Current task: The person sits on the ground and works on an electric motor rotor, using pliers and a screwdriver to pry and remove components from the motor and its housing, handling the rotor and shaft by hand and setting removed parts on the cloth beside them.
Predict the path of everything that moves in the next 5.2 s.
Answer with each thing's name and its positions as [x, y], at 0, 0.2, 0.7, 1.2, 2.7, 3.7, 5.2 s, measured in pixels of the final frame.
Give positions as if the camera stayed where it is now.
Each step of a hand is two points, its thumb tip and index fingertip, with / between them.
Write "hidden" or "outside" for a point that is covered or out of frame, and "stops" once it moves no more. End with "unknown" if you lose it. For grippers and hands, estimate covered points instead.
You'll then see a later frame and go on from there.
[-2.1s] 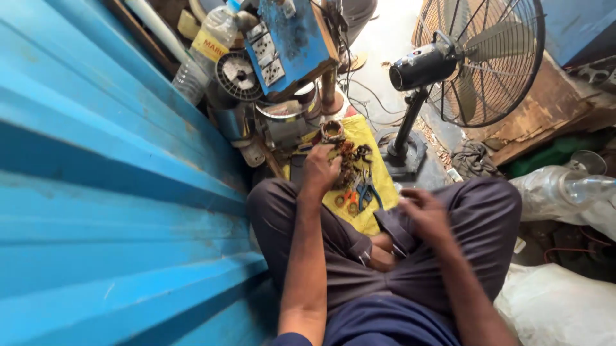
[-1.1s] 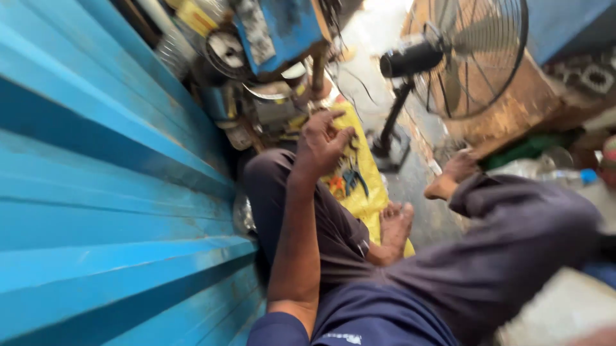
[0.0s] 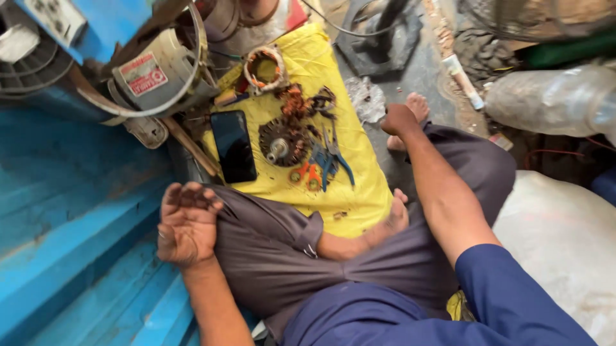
slotted motor rotor with steel shaft: [283, 143] [283, 143] [283, 143] [283, 143] [286, 148] [280, 162] [269, 126]
blue-handled long-nose pliers: [333, 157] [333, 157] [333, 157] [333, 157] [333, 157] [333, 157] [321, 207]
crumpled clear plastic bag: [365, 98] [363, 88] [359, 93] [355, 110] [338, 109] stops
left hand: [157, 230]/[175, 189] [166, 223]/[186, 181] [174, 222]/[193, 178] [180, 205]/[213, 172] [283, 143]/[269, 127] [273, 152]/[275, 153] [239, 130]/[270, 116]
right hand: [385, 121]/[388, 112] [371, 121]/[374, 107] [356, 120]/[355, 106] [353, 134]/[350, 125] [317, 136]/[320, 96] [308, 179]/[313, 154] [335, 240]/[332, 239]

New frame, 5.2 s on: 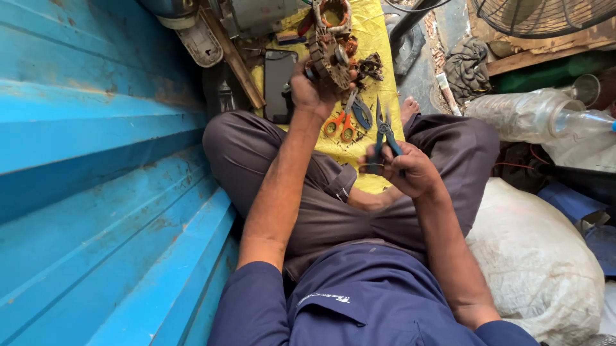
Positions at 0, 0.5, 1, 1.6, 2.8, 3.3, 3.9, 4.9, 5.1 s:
slotted motor rotor with steel shaft: [329, 62] [332, 67] [337, 70] [343, 70] [350, 69] [348, 69] [345, 69] stops
blue-handled long-nose pliers: [384, 132] [376, 137] [367, 140] [376, 117] [353, 160] stops
left hand: [307, 56]/[336, 50] [311, 54]/[341, 46] [316, 57]/[346, 54] [318, 59]/[345, 59] [330, 47]/[340, 54] [327, 45]/[340, 60] [328, 48]/[330, 54] [335, 52]/[324, 49] [341, 53]/[323, 48]
right hand: [392, 165]/[391, 163] [375, 156]/[371, 143] [370, 159]/[356, 156] [371, 132]/[381, 142] [367, 90]/[367, 73] [374, 96]/[373, 97] [356, 100]/[361, 101] [356, 89]/[352, 85] [356, 93]/[347, 82]

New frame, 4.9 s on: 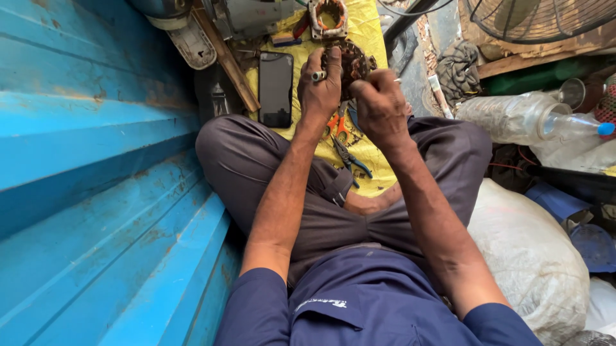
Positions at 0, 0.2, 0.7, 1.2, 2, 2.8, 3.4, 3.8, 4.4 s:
slotted motor rotor with steel shaft: [345, 67] [344, 66] [342, 70] [354, 71] [360, 88] [368, 89] [349, 80] [350, 87] [341, 76]
blue-handled long-nose pliers: [348, 160] [348, 160] [348, 160] [348, 160] [348, 160] [348, 160] [348, 160] [349, 163] [369, 182]
left hand: [336, 52]/[324, 48] [342, 53]/[323, 47] [330, 49]/[317, 48] [333, 51]/[340, 46] [353, 68]/[351, 63] [360, 66]/[357, 55] [333, 65]/[362, 70] [335, 67]/[366, 67] [314, 56]/[359, 55]
right hand: [358, 90]/[354, 86] [357, 94]/[348, 83] [373, 119]/[368, 117] [381, 73]/[369, 66] [370, 97]/[365, 85] [377, 91]/[377, 89] [362, 139]/[377, 121] [355, 170]/[359, 162] [364, 171]/[360, 175]

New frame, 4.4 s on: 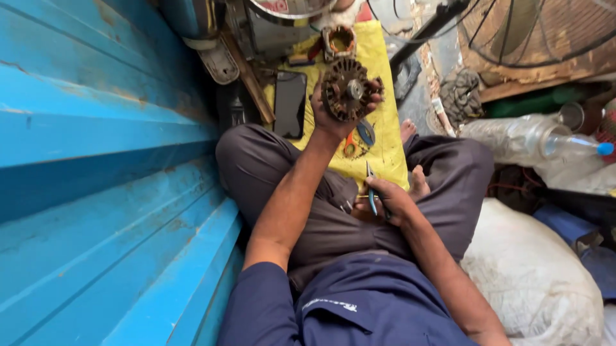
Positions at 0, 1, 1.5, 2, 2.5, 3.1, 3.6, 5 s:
slotted motor rotor with steel shaft: [346, 89] [331, 85] [346, 91] [344, 93] [359, 104] [353, 98] [332, 81] [341, 92]
blue-handled long-nose pliers: [372, 192] [367, 160] [367, 150] [359, 145] [367, 145] [374, 135] [406, 98] [382, 146]
left hand: [323, 71]/[364, 70] [314, 73]/[351, 62] [330, 78]/[360, 70] [326, 89]/[361, 76] [344, 88]/[375, 83] [367, 91]/[362, 72] [310, 67]/[333, 57] [322, 77]/[350, 70]
right hand: [368, 182]/[364, 187] [369, 192]/[357, 178] [374, 164]/[361, 170] [367, 152]/[352, 165] [379, 151]/[374, 176] [378, 144]/[383, 145] [400, 118]/[404, 122] [384, 164]/[373, 164]

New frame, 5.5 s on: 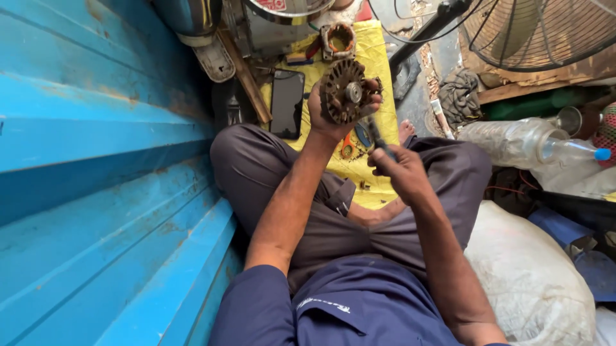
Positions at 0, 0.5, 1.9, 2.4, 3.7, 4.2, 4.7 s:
slotted motor rotor with steel shaft: [345, 91] [348, 82] [355, 97] [365, 96] [349, 88] [351, 89] [357, 92]
blue-handled long-nose pliers: [378, 144] [376, 137] [364, 148] [371, 140] [368, 144] [367, 134] [368, 134]
left hand: [330, 71]/[363, 65] [329, 67]/[365, 60] [337, 81]/[365, 68] [353, 80]/[355, 65] [359, 72]/[334, 61] [365, 76]/[338, 63] [342, 64]/[347, 83]
right hand: [376, 150]/[370, 155] [375, 155]/[367, 155] [375, 156]/[370, 176] [374, 148]/[378, 150] [370, 157]/[361, 159] [365, 151]/[362, 156] [370, 151]/[367, 145]

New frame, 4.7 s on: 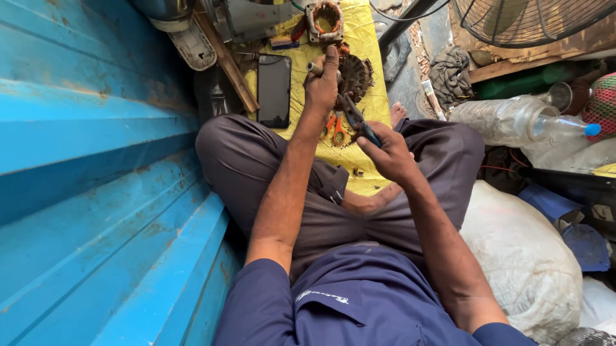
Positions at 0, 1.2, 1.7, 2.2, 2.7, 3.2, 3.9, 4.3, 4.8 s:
slotted motor rotor with steel shaft: [346, 78] [340, 64] [339, 75] [342, 81] [354, 102] [370, 94] [348, 87] [344, 89] [348, 76]
blue-handled long-nose pliers: [359, 122] [387, 131] [369, 137] [361, 130] [357, 153] [375, 149] [369, 129] [367, 115] [377, 111]
left hand: [331, 48]/[336, 68] [317, 46]/[334, 36] [318, 58]/[351, 51] [325, 65]/[354, 55] [334, 78]/[371, 70] [346, 72]/[373, 63] [355, 75]/[352, 64] [360, 76]/[351, 53] [334, 55]/[335, 43]
right hand: [362, 139]/[359, 134] [390, 145]/[379, 148] [371, 153]/[360, 153] [353, 141]/[361, 141] [372, 156]/[370, 181] [392, 153]/[382, 172] [371, 141]/[374, 138] [379, 125]/[380, 119] [372, 120]/[373, 130]

